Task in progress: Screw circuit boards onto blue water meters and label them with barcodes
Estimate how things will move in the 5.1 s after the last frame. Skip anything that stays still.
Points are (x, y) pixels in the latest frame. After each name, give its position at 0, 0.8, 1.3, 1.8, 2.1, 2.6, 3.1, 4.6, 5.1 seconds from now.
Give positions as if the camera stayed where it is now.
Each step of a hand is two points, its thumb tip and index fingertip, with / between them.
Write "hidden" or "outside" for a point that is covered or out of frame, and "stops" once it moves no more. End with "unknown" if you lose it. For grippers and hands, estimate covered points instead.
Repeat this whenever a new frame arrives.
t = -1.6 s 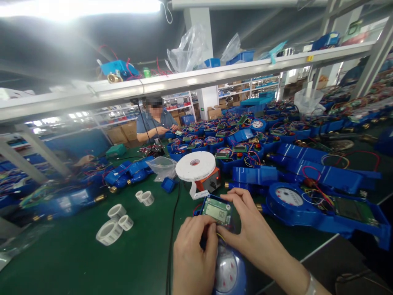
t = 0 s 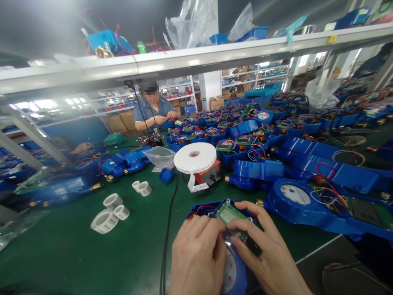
left hand: (215, 231)/(225, 238) (212, 220)/(222, 222) (219, 227)/(223, 227) (216, 227)/(223, 226) (215, 226)/(224, 231) (216, 222)/(224, 228) (216, 227)/(224, 232) (222, 230)/(225, 227) (214, 221)/(220, 225)

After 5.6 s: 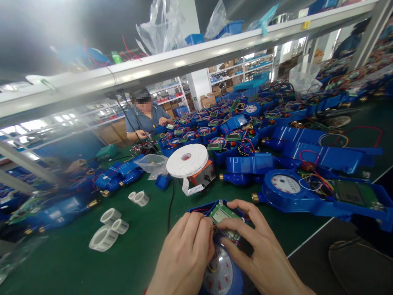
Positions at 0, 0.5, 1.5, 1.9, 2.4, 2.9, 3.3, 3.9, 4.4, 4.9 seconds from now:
green LCD circuit board in blue holder: (225, 219) (223, 218) (226, 218) (225, 219) (228, 220) (205, 205) (198, 207) (190, 202) (192, 209) (197, 213)
blue water meter with white dial: (220, 262) (220, 261) (218, 262) (219, 262) (224, 264) (209, 260) (209, 260) (208, 259) (216, 258) (216, 258)
left hand: (208, 230)/(213, 233) (205, 230)/(213, 230) (206, 225)/(212, 231) (206, 233)/(214, 237) (209, 240)/(220, 241) (197, 226)/(202, 194) (195, 227)/(200, 194) (189, 214)/(184, 192) (193, 223)/(188, 199) (198, 223)/(191, 199)
right hand: (226, 235)/(218, 228) (225, 237)/(217, 228) (225, 238)/(216, 231) (226, 236)/(219, 228) (229, 236)/(222, 227) (214, 220)/(204, 222) (205, 217)/(208, 209) (195, 232)/(199, 230) (202, 221)/(199, 206) (202, 230)/(191, 209)

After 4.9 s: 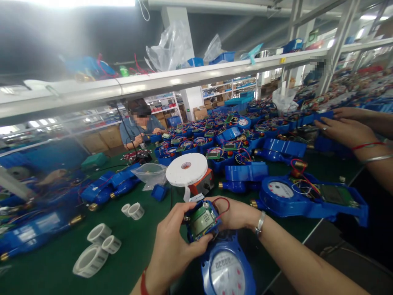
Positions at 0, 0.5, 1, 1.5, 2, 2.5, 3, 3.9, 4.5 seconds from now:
green LCD circuit board in blue holder: (203, 220) (200, 215) (199, 216) (208, 226) (210, 224) (203, 215) (203, 212) (193, 212) (198, 217)
left hand: (204, 231)/(198, 206) (203, 223)/(192, 204) (204, 225)/(192, 204) (210, 234)/(201, 211) (211, 233)/(201, 211) (210, 227)/(197, 205) (207, 223)/(193, 203) (200, 223)/(185, 203) (203, 227)/(193, 203)
right hand: (209, 239)/(196, 218) (217, 239)/(222, 240) (211, 225)/(212, 226) (218, 230)/(217, 223) (228, 217)/(224, 222) (213, 224)/(210, 229) (220, 210)/(217, 214) (201, 213)/(202, 212) (200, 220)/(199, 214)

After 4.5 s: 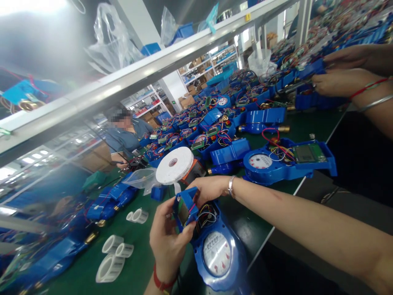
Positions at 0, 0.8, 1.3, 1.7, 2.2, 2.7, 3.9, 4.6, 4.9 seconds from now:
green LCD circuit board in blue holder: (185, 209) (194, 212) (191, 209) (192, 206) (190, 205) (194, 205) (193, 205) (187, 208) (188, 208)
left hand: (190, 217)/(175, 200) (201, 218)/(190, 198) (201, 214)/(188, 195) (198, 212)/(184, 195) (196, 210)/(183, 193) (199, 212)/(185, 195) (198, 210)/(182, 194) (190, 210)/(179, 197) (189, 213)/(176, 199)
right hand: (189, 211)/(187, 206) (196, 210)/(202, 201) (192, 212)/(197, 204) (208, 201)/(211, 191) (201, 227)/(199, 223) (202, 213)/(199, 213) (211, 205)/(209, 202) (206, 211)/(205, 211) (207, 212)/(206, 211)

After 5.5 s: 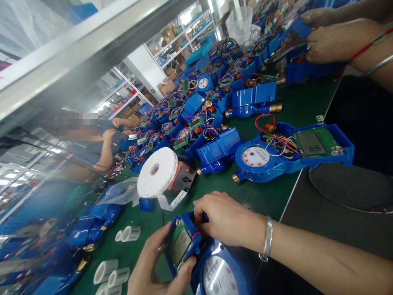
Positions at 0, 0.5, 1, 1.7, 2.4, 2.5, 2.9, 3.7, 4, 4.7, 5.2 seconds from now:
green LCD circuit board in blue holder: (182, 243) (190, 239) (186, 243) (186, 244) (186, 239) (186, 239) (191, 241) (191, 239) (189, 242) stops
left hand: (189, 249)/(171, 227) (194, 248)/(178, 222) (193, 247)/(177, 223) (193, 249)/(176, 228) (192, 247)/(171, 226) (193, 247)/(172, 226) (197, 247)/(180, 224) (197, 243)/(184, 221) (198, 243)/(182, 221) (178, 265)/(173, 245) (176, 262)/(181, 254)
right hand: (200, 230)/(197, 232) (209, 215)/(204, 211) (207, 223)/(204, 229) (216, 253)/(200, 229) (199, 276)/(204, 249) (202, 283)/(202, 249) (217, 248)/(205, 219) (204, 266)/(180, 212) (190, 272)/(173, 228) (193, 252)/(175, 227) (194, 253)/(176, 228)

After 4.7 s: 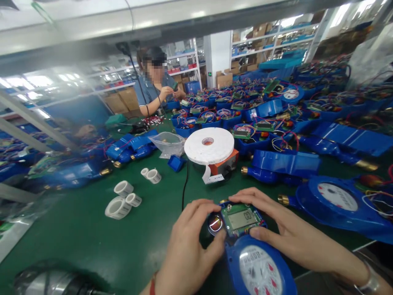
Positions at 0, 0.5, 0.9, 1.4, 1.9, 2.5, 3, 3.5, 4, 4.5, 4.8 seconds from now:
blue water meter with white dial: (255, 259) (253, 264) (256, 268) (255, 266) (257, 266) (260, 268) stops
left hand: (217, 230)/(221, 212) (216, 226)/(225, 224) (220, 226)/(223, 233) (215, 230)/(223, 235) (216, 236)/(226, 232) (241, 236)/(246, 199) (234, 231)/(237, 197) (243, 220)/(239, 198) (235, 227)/(234, 199) (239, 231)/(239, 195) (241, 232)/(243, 204)
right hand: (245, 231)/(230, 200) (244, 232)/(229, 201) (245, 230)/(229, 201) (247, 230)/(231, 201) (249, 233)/(232, 203) (252, 231)/(240, 189) (258, 228)/(252, 233) (253, 227)/(256, 224) (247, 227)/(248, 204) (251, 225)/(252, 203) (249, 231)/(255, 195)

